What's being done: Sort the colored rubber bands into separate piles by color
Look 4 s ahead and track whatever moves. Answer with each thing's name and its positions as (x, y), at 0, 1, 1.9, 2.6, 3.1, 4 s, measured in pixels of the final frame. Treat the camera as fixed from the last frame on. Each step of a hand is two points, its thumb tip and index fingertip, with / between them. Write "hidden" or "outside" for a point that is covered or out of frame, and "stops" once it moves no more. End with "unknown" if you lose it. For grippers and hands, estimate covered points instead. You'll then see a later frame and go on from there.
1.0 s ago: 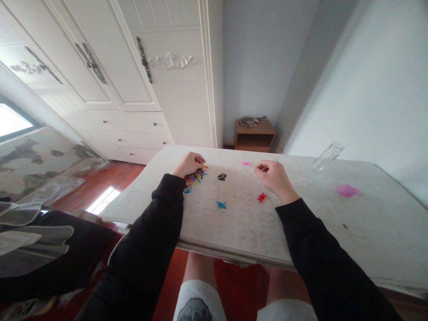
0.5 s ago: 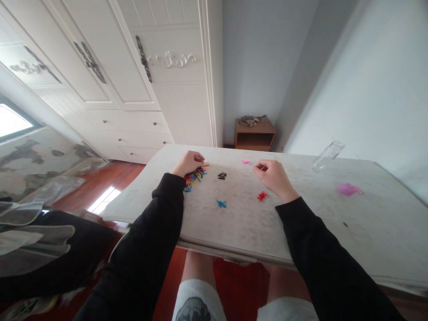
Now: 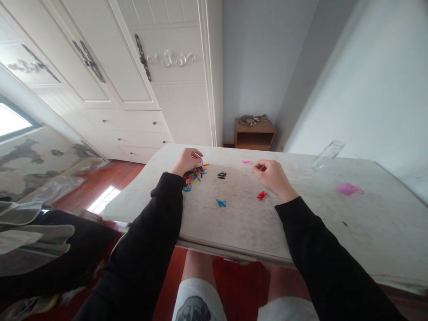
blue rubber band: hidden hidden hidden (226, 164) (233, 175) (222, 201)
left hand: (203, 161)/(203, 158) (205, 161)/(203, 157) (202, 163)/(206, 163) (228, 166)/(225, 166) (237, 175)/(235, 175) (222, 203)/(224, 202)
right hand: (254, 168)/(253, 174) (253, 169)/(252, 174) (252, 171)/(252, 176) (240, 176)/(239, 179) (235, 175)/(235, 179) (242, 170)/(244, 174)

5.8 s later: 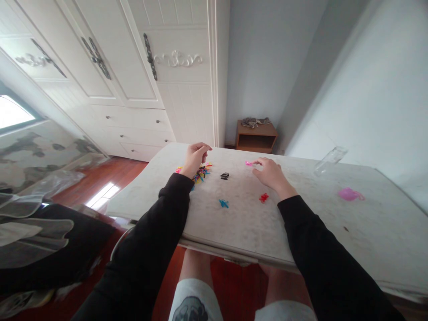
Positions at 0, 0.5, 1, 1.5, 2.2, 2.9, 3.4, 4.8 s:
left hand: (209, 149)/(211, 152) (206, 164)/(208, 161) (204, 164)/(209, 158) (209, 160)/(208, 155) (204, 161)/(207, 158) (206, 160)/(208, 161) (205, 159)/(209, 160) (212, 162)/(216, 161)
right hand: (254, 168)/(252, 165) (254, 167)/(252, 168) (253, 168)/(252, 170) (252, 169)/(251, 171) (252, 170)/(251, 173) (251, 171)/(250, 174) stops

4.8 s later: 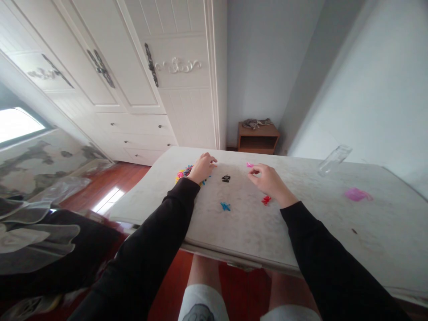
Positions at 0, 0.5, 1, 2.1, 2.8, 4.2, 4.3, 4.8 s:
red rubber band: hidden (222, 163) (234, 169) (248, 171) (265, 196) hidden hidden hidden
yellow rubber band: (215, 164) (224, 163) (233, 170) (234, 173) stops
left hand: (213, 165)/(217, 163) (221, 163)/(222, 165) (235, 170)/(232, 168) (236, 173)/(233, 168) (236, 173)/(233, 169) (237, 174)/(234, 171) stops
right hand: (250, 175)/(249, 177) (250, 174)/(249, 177) (240, 181)/(233, 175) (251, 167)/(251, 175) (263, 191)/(270, 194) (255, 180)/(256, 183) (250, 180)/(247, 182) (240, 188)/(230, 181)

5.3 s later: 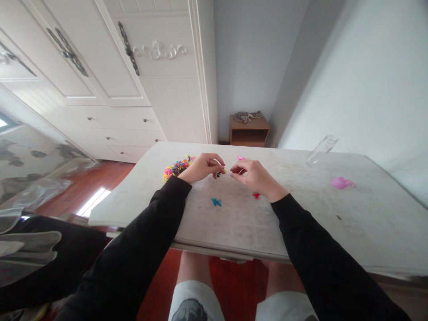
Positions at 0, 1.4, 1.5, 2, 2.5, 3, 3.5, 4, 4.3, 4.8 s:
yellow rubber band: (227, 169) (230, 169) (231, 163) (251, 161) (258, 171) hidden hidden hidden hidden hidden
black rubber band: hidden hidden hidden hidden hidden hidden hidden (207, 163) (212, 168) (217, 172)
left hand: (227, 169)/(223, 168) (221, 169)/(221, 170) (218, 165)/(218, 167) (214, 156)/(213, 157) (196, 144)/(199, 153) (191, 162)/(190, 166) (194, 175)/(196, 177) (206, 166)/(207, 167) (212, 170)/(211, 170) (213, 169)/(213, 168)
right hand: (231, 175)/(230, 176) (238, 169)/(239, 173) (244, 164)/(246, 169) (255, 163)/(255, 166) (261, 169)/(259, 170) (258, 162)/(254, 162) (259, 160)/(255, 162) (258, 159)/(255, 162) stops

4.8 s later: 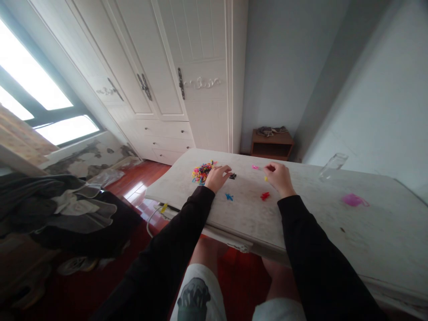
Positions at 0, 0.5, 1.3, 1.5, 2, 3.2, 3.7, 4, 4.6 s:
blue rubber band: hidden hidden (232, 176) (234, 177) (234, 186) hidden hidden hidden hidden
left hand: (230, 172)/(230, 172) (215, 174)/(217, 173) (231, 176)/(232, 176) (233, 179)/(234, 179) (220, 168)/(222, 171) (214, 174)/(214, 174) (212, 170)/(213, 171) stops
right hand: (265, 169)/(264, 172) (266, 169)/(265, 171) (246, 176)/(243, 172) (238, 182)/(233, 178) (237, 188)/(235, 189) (240, 180)/(238, 182) (245, 176)/(244, 178) stops

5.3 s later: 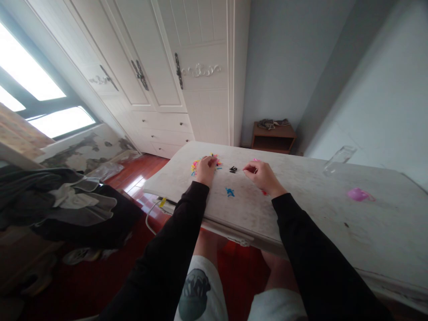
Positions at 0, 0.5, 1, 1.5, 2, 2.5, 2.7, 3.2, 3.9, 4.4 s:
pink rubber band: hidden (230, 167) (232, 172) (247, 163) (256, 161) hidden hidden hidden hidden hidden
left hand: (215, 162)/(217, 161) (228, 168)/(228, 165) (232, 171)/(230, 169) (230, 169)/(230, 167) (228, 168)/(229, 165) (229, 170)/(229, 164) (230, 170)/(229, 164) stops
right hand: (245, 172)/(243, 174) (236, 183)/(227, 172) (237, 181)/(230, 175) (249, 168)/(245, 165) (256, 165)/(255, 162) (252, 166)/(249, 164) (241, 175)/(236, 172) (236, 184)/(229, 174) (236, 181)/(228, 173) (236, 180)/(230, 174)

